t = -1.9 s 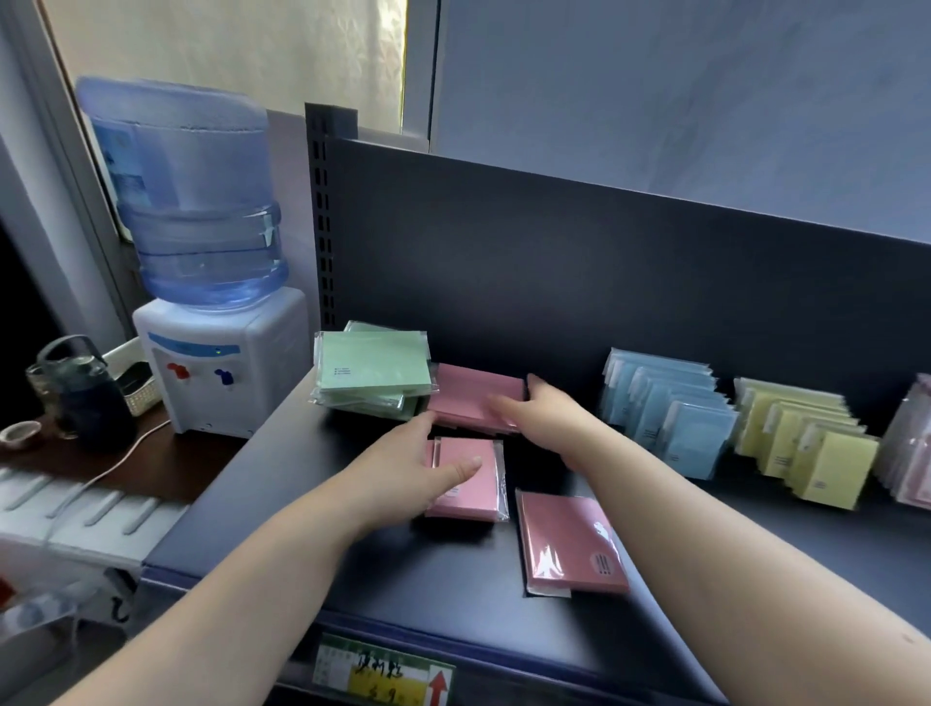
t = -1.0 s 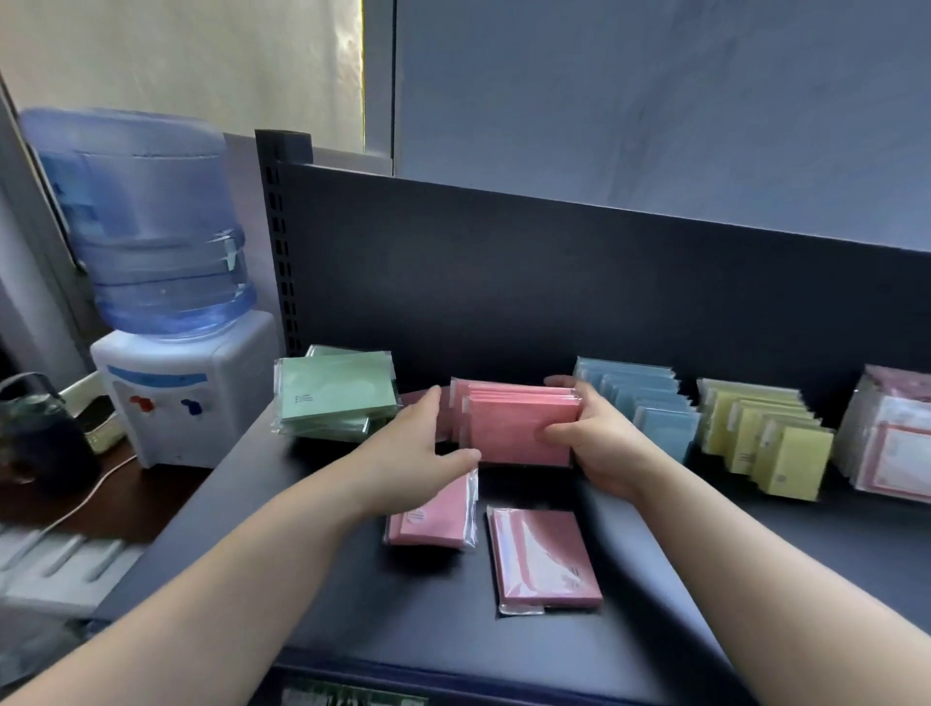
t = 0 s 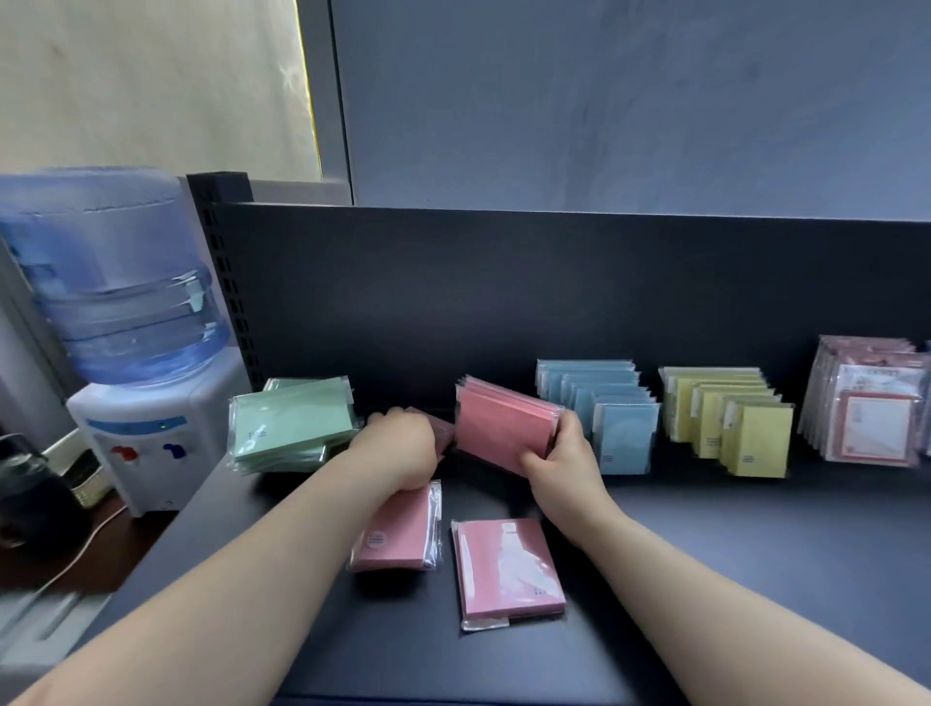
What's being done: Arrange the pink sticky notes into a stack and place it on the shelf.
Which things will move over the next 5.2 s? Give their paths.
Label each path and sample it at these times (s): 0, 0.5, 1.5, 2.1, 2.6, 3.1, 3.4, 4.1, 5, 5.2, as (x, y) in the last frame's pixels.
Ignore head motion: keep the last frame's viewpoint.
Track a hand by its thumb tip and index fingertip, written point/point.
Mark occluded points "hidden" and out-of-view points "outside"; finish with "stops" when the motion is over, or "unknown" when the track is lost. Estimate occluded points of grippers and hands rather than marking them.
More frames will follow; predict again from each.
bunch of wide pink sticky notes: (506, 426) (510, 425) (468, 401) (465, 402) (447, 414) stops
square pink sticky note pack: (433, 429) (441, 434) (447, 486) (447, 486) (451, 484) (478, 449) (518, 553) (528, 520) (485, 452) (485, 452)
square pink sticky note pack: (508, 569) (508, 569) (508, 569) (508, 569) (508, 569) (508, 569) (508, 569) (507, 547) (450, 470) (450, 470)
small pink sticky note pack: (399, 528) (399, 528) (399, 528) (399, 528) (399, 528) (399, 528) (399, 528) (399, 528) (408, 545) (383, 515)
left hand: (419, 446)/(413, 439) (441, 456)/(421, 424) (433, 413)/(439, 391) (423, 426)/(438, 415) (447, 484)/(414, 441) (427, 441)/(412, 386) (439, 482)/(438, 452) (430, 496)/(419, 477) (382, 458)/(395, 442) (384, 425)/(399, 423)
right hand: (524, 450)/(529, 413) (529, 447)/(534, 416) (498, 416)/(495, 380) (507, 412)/(523, 365) (458, 457)/(460, 432) (489, 436)/(479, 410) (515, 542)/(508, 514) (513, 537)/(517, 501) (409, 605)/(402, 471) (380, 579)/(390, 438)

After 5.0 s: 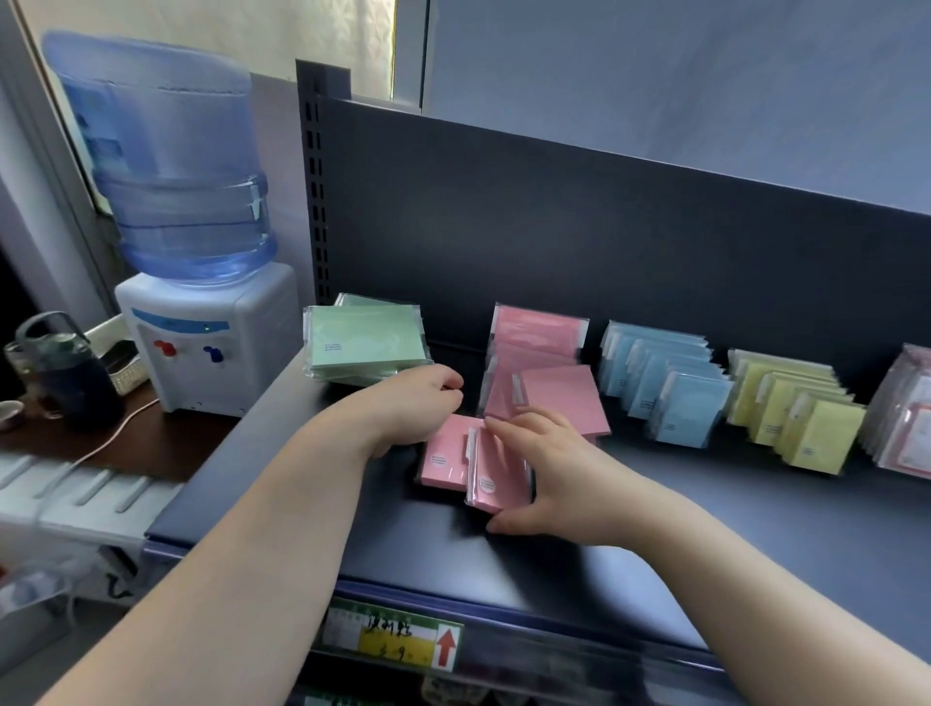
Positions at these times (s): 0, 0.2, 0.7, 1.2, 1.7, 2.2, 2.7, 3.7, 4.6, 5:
bunch of wide pink sticky notes: (534, 346) (534, 346) (534, 346) (534, 346) (534, 346) (534, 346) (551, 335) (550, 318) stops
square pink sticky note pack: (561, 400) (561, 400) (561, 400) (561, 400) (561, 400) (532, 408) (524, 393) (539, 339) (539, 332) (527, 336)
square pink sticky note pack: (553, 410) (553, 410) (553, 410) (553, 410) (553, 410) (537, 416) (530, 402) (541, 329) (543, 322) (527, 329)
small pink sticky note pack: (498, 469) (484, 436) (480, 471) (487, 474) (527, 476) (579, 427) (561, 416) (548, 381) stops
small pink sticky note pack: (447, 453) (447, 453) (447, 453) (480, 489) (519, 485) (554, 419) (545, 400) (553, 350) (561, 342) (560, 343)
left hand: (457, 387)/(464, 376) (466, 355)/(475, 357) (462, 341)/(472, 360) (472, 354)/(472, 375) (485, 360)/(495, 396) (499, 398)/(499, 375) (506, 361)/(523, 369) (521, 311)/(485, 299) (523, 361)/(532, 350) (497, 359)/(482, 323)
right hand: (479, 525)/(478, 403) (459, 497)/(475, 368) (455, 500)/(464, 397) (467, 501)/(465, 422) (504, 499)/(485, 406) (579, 424)/(568, 347) (560, 428)/(577, 382) (542, 398)/(599, 337) (552, 397)/(563, 341) (545, 402)/(593, 337)

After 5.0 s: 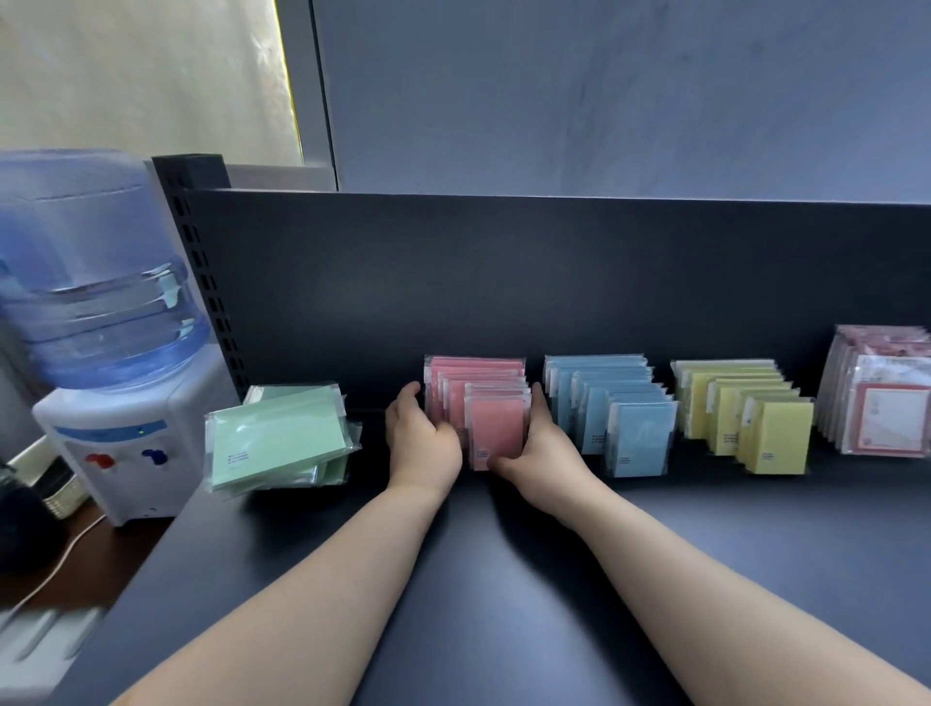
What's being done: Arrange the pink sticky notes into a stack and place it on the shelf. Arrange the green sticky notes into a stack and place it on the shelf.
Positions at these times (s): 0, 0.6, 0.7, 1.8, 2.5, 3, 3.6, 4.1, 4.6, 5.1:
bunch of wide green sticky notes: (276, 435) (276, 435) (276, 435) (276, 435) (297, 450) (310, 474) (328, 518) (380, 485) (325, 482) (340, 472)
wide green sticky note pack: hidden hidden hidden hidden hidden hidden (273, 469) (271, 491) (233, 505) (249, 481)
left hand: (435, 420)/(415, 384) (442, 422)/(449, 399) (446, 419)/(451, 400) (292, 444)/(283, 395) (265, 443)/(260, 418) (275, 426)/(294, 421) (282, 441)/(254, 402) (296, 517)/(286, 441) (259, 473)/(258, 458) (261, 458)/(288, 448)
right hand: (491, 460)/(531, 377) (514, 458)/(525, 390) (517, 458)/(519, 391) (445, 515)/(404, 465) (281, 490)/(289, 417) (338, 538)/(287, 433) (349, 511)/(345, 497) (401, 489)/(400, 483) (345, 481)/(333, 473) (362, 476)/(350, 466)

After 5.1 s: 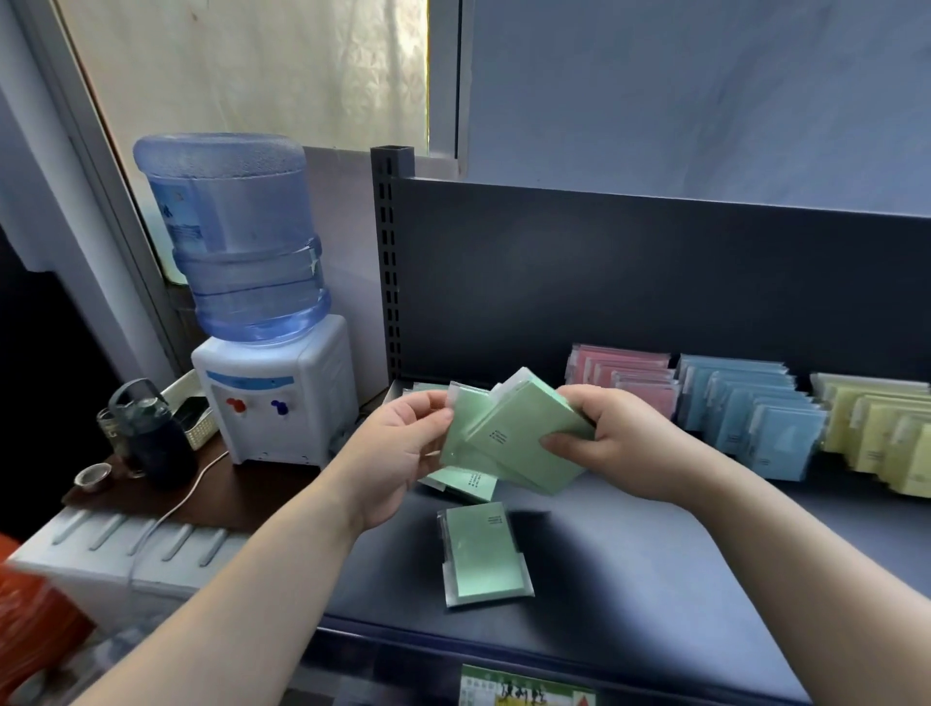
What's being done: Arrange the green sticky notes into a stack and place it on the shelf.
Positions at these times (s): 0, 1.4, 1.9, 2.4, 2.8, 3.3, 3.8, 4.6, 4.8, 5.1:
bunch of wide green sticky notes: (529, 431) (473, 377) (474, 373) (480, 369) (479, 371) (481, 342) stops
wide green sticky note pack: (465, 426) (427, 371) (437, 362) (479, 339) (478, 339) (480, 339) (480, 339) hidden hidden hidden
square green sticky note pack: hidden (476, 498) (476, 498) (476, 498) (476, 498) (483, 492) (509, 499) stops
wide green sticky note pack: hidden (470, 421) (470, 421) (470, 421) (470, 421) (456, 429) (454, 437) (481, 373) (473, 371) (464, 369)
left hand: (452, 411)/(474, 406) (425, 392)/(411, 376) (451, 383)/(436, 358) (452, 377)/(445, 359) (439, 375)/(431, 357) (432, 437)/(426, 416) (426, 419)/(422, 399) (441, 417)/(438, 395) (447, 421)/(449, 396) (444, 419)/(443, 401)
right hand: (542, 437)/(533, 427) (490, 366)/(466, 350) (503, 389)/(501, 331) (526, 397)/(540, 340) (530, 387)/(544, 346) (471, 486)/(473, 417) (501, 429)/(507, 420) (520, 376)/(517, 374) (515, 374)/(521, 373) (510, 378)/(527, 377)

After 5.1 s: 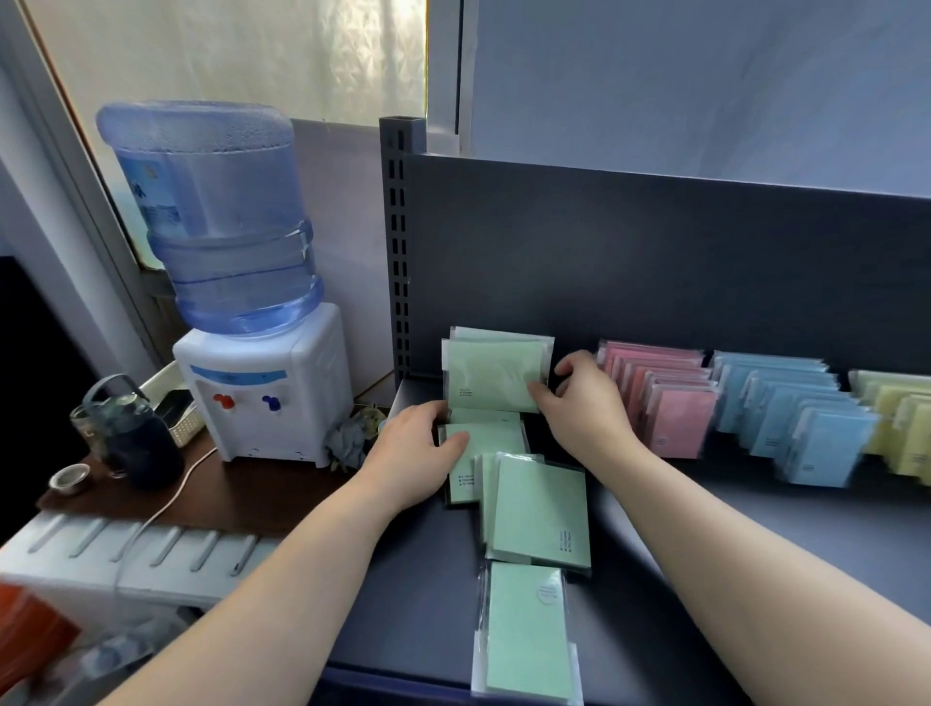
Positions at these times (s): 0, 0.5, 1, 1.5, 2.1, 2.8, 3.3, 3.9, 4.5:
wide green sticky note pack: (495, 376) (498, 352) stops
square green sticky note pack: (479, 456) (482, 463) (508, 408) (512, 392) (516, 397) (510, 400) (518, 408) (471, 381) (513, 413)
square green sticky note pack: hidden (487, 420) (508, 369) (506, 358) (515, 362) (508, 373) (536, 381) (553, 400) (557, 402)
left hand: (465, 426)/(461, 404) (461, 433)/(456, 404) (457, 413)/(448, 373) (483, 432)/(466, 378) (476, 432)/(464, 383) (505, 412)/(485, 390) (503, 403)/(494, 389) (446, 379)/(451, 372) (520, 426)/(493, 381)
right hand: (534, 379)/(553, 378) (496, 452)/(501, 430) (522, 399)/(542, 369) (533, 402)/(544, 350) (550, 404)/(565, 350) (534, 419)/(541, 366) (537, 407)/(544, 389) (577, 405)/(569, 373) (528, 380)/(520, 358)

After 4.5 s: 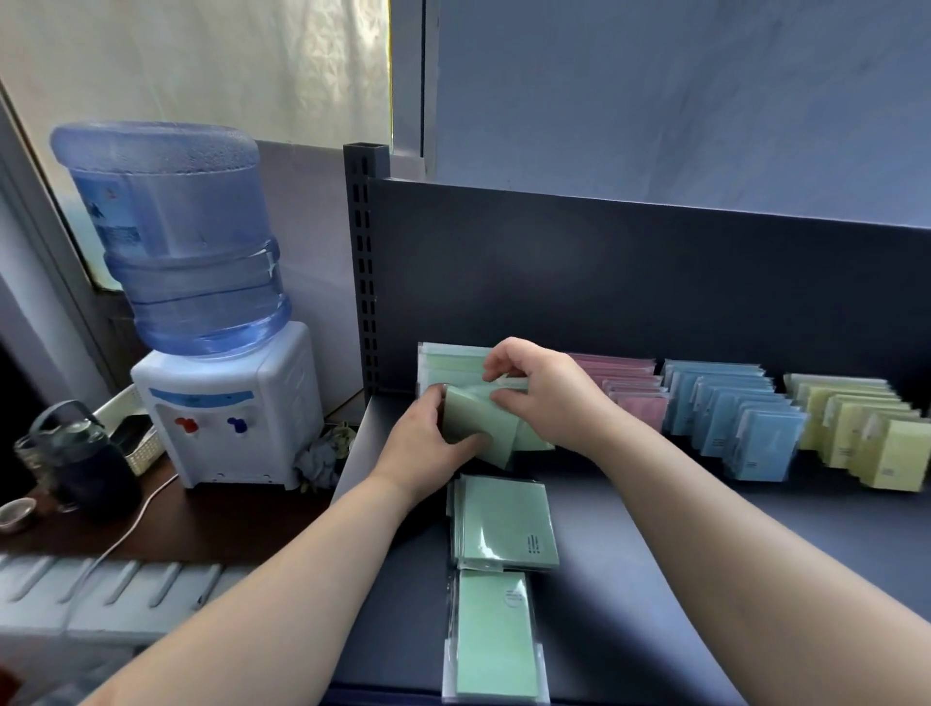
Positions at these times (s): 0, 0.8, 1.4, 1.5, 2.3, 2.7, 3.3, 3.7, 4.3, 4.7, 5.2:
square green sticky note pack: (508, 521) (508, 521) (508, 521) (508, 521) (508, 521) (513, 473) (478, 407) (469, 414) (470, 400) stops
square green sticky note pack: (480, 425) (481, 434) (472, 416) (476, 406) (474, 401) (474, 401) (468, 376) stops
square green sticky note pack: (521, 412) (491, 414) (477, 381) (476, 374) (475, 369) (476, 370) hidden hidden hidden hidden hidden
small green sticky note pack: (455, 520) (455, 520) (455, 520) (455, 520) (455, 520) (455, 520) (455, 520) (455, 520) (483, 492) (480, 437) (481, 438)
left hand: (487, 437)/(461, 394) (482, 422)/(458, 402) (469, 417)/(413, 364) (467, 420)/(409, 365) (448, 417)/(426, 400) (454, 411)/(440, 409) (446, 403)/(432, 396) (459, 415)/(443, 399) (443, 393)/(433, 406) (463, 408)/(427, 390) (472, 422)/(431, 395)
right hand: (492, 393)/(485, 371) (490, 443)/(480, 379) (484, 429)/(502, 362) (494, 420)/(503, 359) (491, 474)/(483, 420) (501, 503)/(509, 425) (506, 408)/(508, 398) (500, 411)/(523, 398) (474, 505)/(480, 422) (483, 440)/(490, 363) (492, 641)/(467, 555)

